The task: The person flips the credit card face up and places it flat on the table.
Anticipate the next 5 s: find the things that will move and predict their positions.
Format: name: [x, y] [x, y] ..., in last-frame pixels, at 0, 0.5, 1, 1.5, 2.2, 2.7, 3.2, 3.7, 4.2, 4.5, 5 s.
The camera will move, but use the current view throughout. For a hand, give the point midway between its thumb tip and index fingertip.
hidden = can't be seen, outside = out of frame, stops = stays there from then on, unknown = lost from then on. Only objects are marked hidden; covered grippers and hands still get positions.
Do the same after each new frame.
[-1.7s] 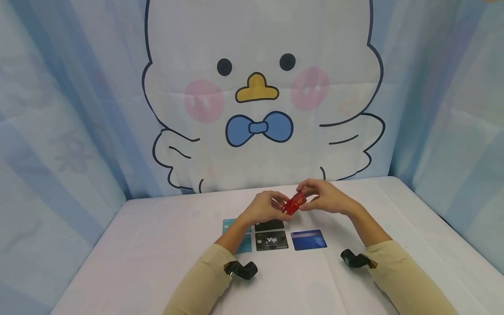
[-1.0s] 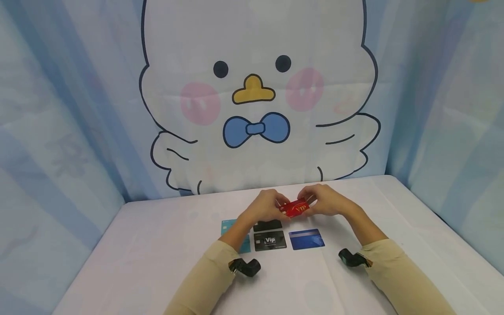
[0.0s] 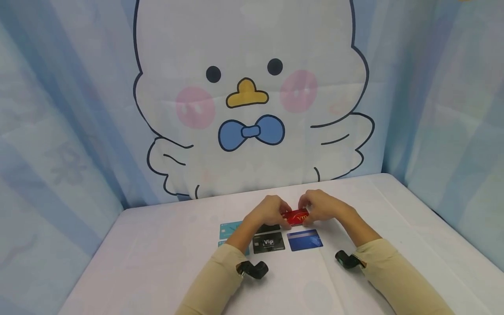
left hand: [293, 217] [293, 218] [293, 217] [292, 217] [293, 216] [295, 229] [299, 240] [298, 239] [297, 237] stops

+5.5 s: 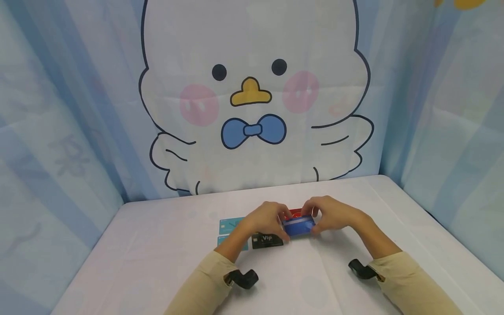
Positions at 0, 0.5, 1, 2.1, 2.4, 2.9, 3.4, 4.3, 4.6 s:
dark blue VIP card: [299, 227] [298, 223] [302, 224] [304, 220] [304, 219] [299, 211] [296, 210] [299, 224] [299, 229]
right hand: [306, 223] [306, 221] [302, 223] [299, 222] [300, 218] [299, 204] [300, 205] [307, 222] [308, 227]

